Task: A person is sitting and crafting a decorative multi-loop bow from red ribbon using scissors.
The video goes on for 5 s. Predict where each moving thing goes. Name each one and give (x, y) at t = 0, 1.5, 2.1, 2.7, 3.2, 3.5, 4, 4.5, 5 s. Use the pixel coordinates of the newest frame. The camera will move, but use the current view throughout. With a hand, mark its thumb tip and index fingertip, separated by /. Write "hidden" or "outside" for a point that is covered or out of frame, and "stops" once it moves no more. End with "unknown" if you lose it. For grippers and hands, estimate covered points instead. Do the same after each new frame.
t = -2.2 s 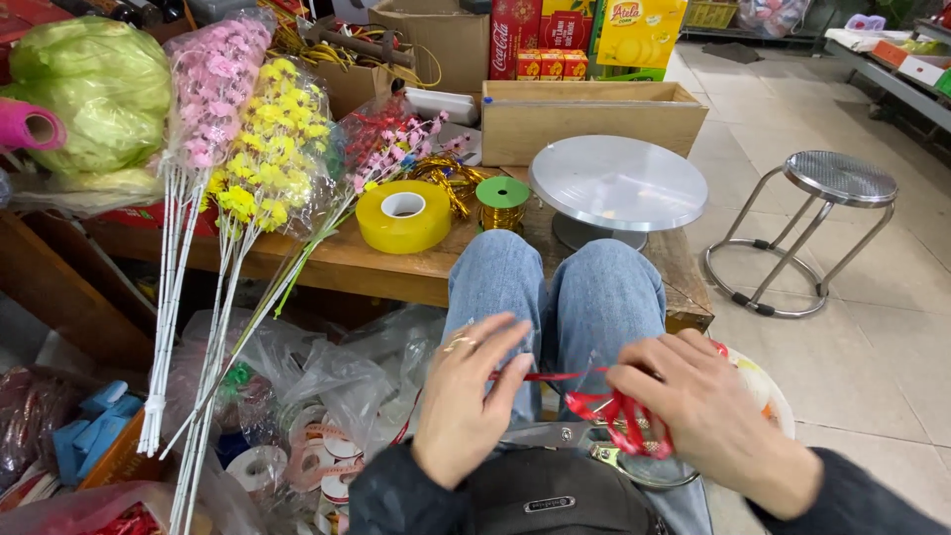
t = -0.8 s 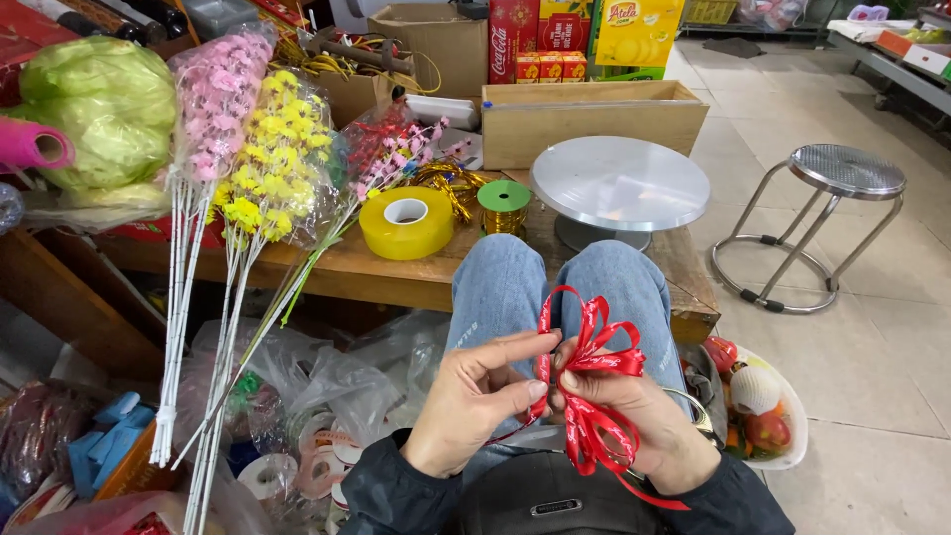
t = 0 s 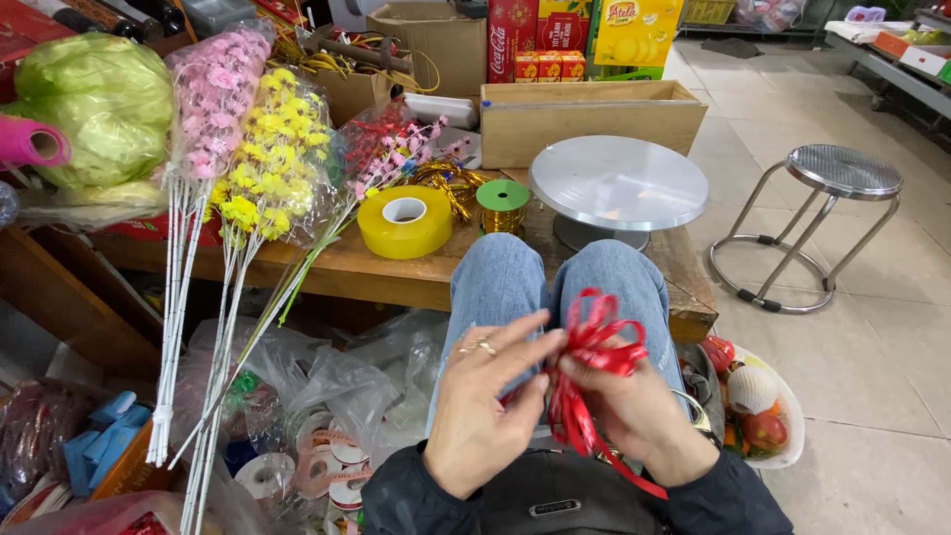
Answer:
red ribbon bow: (588, 372) (644, 375) (649, 372) (616, 384) (597, 390) (596, 391) (593, 391) (582, 375) (574, 386)
left hand: (533, 377)/(556, 337) (457, 275)/(446, 273) (506, 332)/(505, 326) (548, 402)/(545, 348) (559, 420)/(552, 356) (565, 423)/(556, 355) (566, 425)/(559, 356) (555, 390)/(547, 368) (560, 388)/(552, 383)
right hand: (566, 361)/(564, 339) (631, 360)/(636, 349) (629, 360)/(636, 347) (584, 380)/(579, 370) (569, 383)/(565, 376) (568, 382)/(558, 369) (569, 384)/(556, 369) (567, 378)/(574, 355) (562, 386)/(574, 338)

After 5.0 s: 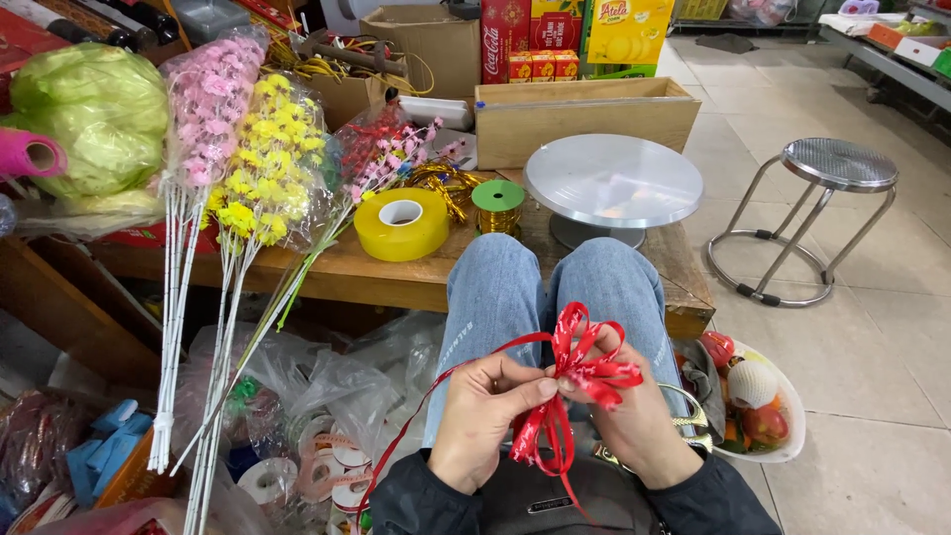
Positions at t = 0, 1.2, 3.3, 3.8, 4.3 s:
red ribbon bow: (568, 383) (493, 238) (356, 489) (260, 404) (242, 301)
gold-handled scissors: (609, 443) (648, 411) hidden hidden (650, 372)
left hand: (554, 385)/(546, 380) (491, 240)/(471, 244) (350, 486)/(353, 488) (252, 398)/(249, 397) (230, 300)/(230, 305)
right hand: (556, 384)/(568, 335) (673, 456)/(678, 428) unknown

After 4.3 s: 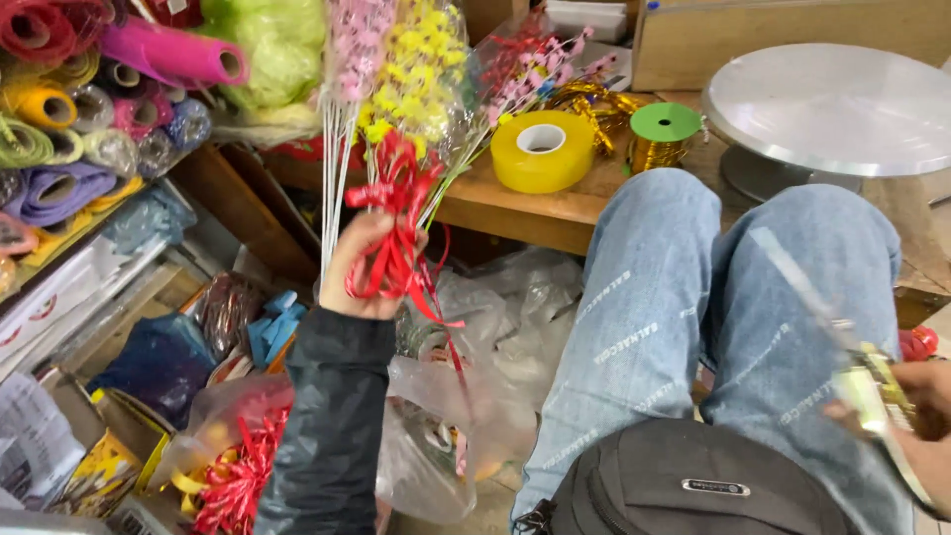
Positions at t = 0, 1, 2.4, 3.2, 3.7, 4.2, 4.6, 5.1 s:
red ribbon bow: (397, 223) (687, 172) (783, 323) (780, 328) (775, 338) (788, 342) (791, 349) (798, 359)
gold-handled scissors: (862, 372) (767, 418) outside stops
left hand: (387, 220)/(386, 225) (667, 178)/(668, 176) (779, 309)/(766, 310) (763, 319)/(753, 321) (758, 330)/(750, 327) (781, 341)/(771, 339) (784, 352)/(771, 345) (796, 361)/(790, 354)
right hand: (831, 413)/(868, 375) (795, 450)/(784, 400) (807, 377)/(798, 367) (828, 380)/(826, 381) (799, 368)/(813, 371) (788, 362)/(797, 344) (795, 358)/(814, 351) (792, 366)/(812, 363)

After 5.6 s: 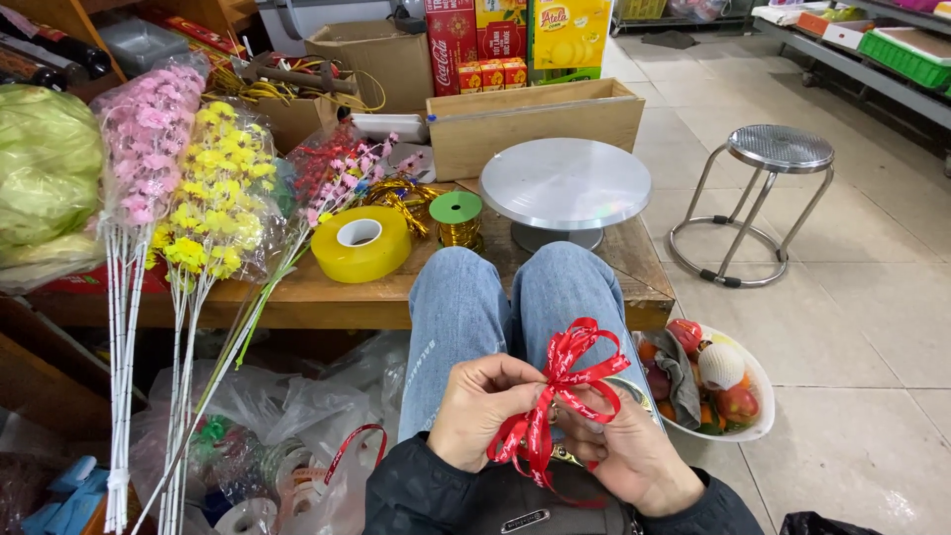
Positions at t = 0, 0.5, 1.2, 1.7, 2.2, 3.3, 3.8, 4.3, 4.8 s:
red ribbon bow: (559, 389) (560, 389) (557, 376) (569, 424) (585, 503) hidden hidden (676, 414) (609, 410)
left hand: (546, 389)/(545, 383) (548, 387)/(548, 382) (538, 369)/(540, 369) (555, 410)/(550, 409) (574, 502)/(556, 497) unknown
right hand: (567, 382)/(588, 407) (557, 390)/(584, 402) (555, 380)/(563, 383) (568, 370)/(562, 375) (596, 409)/(593, 422) unknown

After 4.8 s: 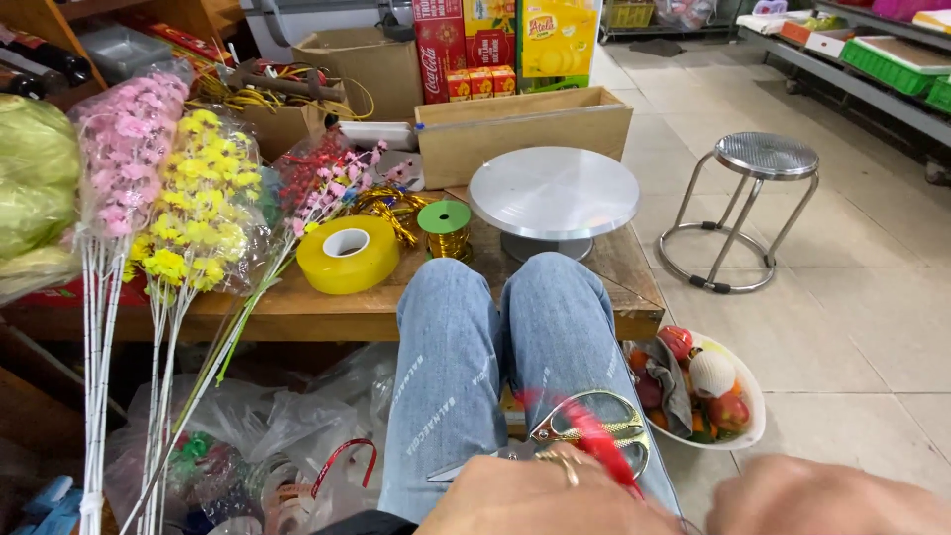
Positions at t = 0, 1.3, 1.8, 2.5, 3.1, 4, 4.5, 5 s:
red ribbon bow: (597, 443) (566, 530) outside outside (594, 450) (565, 311) (534, 307) (525, 321)
left hand: (643, 528)/outside (545, 460)/(517, 404) (556, 501)/(569, 485) outside (478, 382)/(546, 394) (541, 323)/(533, 297) (530, 297)/(530, 297) (527, 318)/(520, 307)
right hand: (906, 509)/outside (625, 510)/(599, 516) (604, 520)/(583, 525) outside (655, 404)/(673, 444) (593, 305)/(590, 296) (558, 290)/(542, 288) (544, 327)/(539, 329)

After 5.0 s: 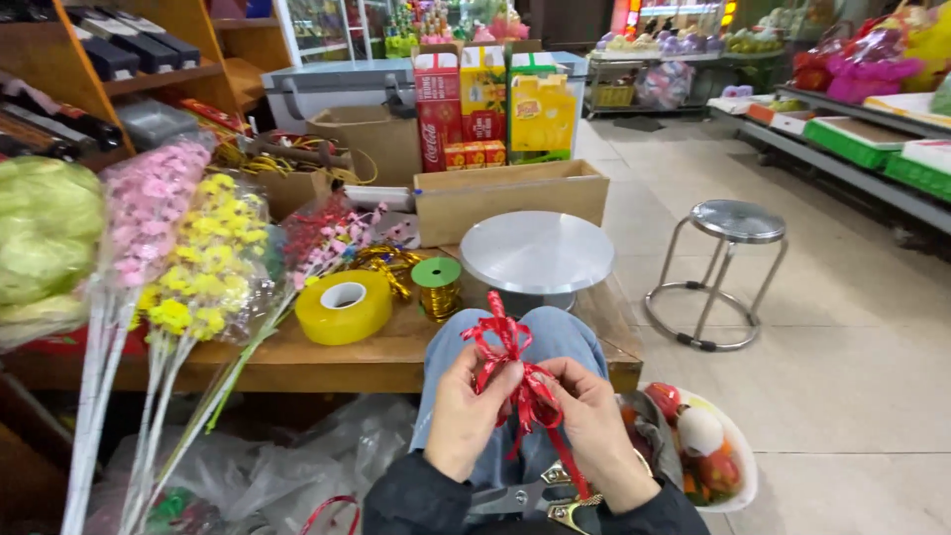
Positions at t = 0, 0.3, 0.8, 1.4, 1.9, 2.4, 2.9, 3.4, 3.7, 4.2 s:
red ribbon bow: (516, 372) (519, 368) (515, 382) (524, 388) (508, 380) (524, 399) (533, 390) (547, 394) (539, 386) (524, 395)
left hand: (517, 369)/(510, 359) (524, 376)/(518, 364) (514, 391)/(513, 396) (502, 384)/(499, 383) (496, 383)/(472, 361) (517, 395)/(499, 371) (528, 400)/(514, 387) (512, 401)/(517, 393) (504, 397)/(487, 371) (520, 406)/(518, 391)
right hand: (533, 378)/(529, 380) (554, 365)/(548, 359) (533, 373)/(522, 376) (537, 386)/(542, 393) (547, 391)/(561, 357) (535, 392)/(523, 377) (534, 386)/(534, 381) (525, 398)/(530, 394) (549, 375)/(545, 374) (548, 375)/(534, 377)

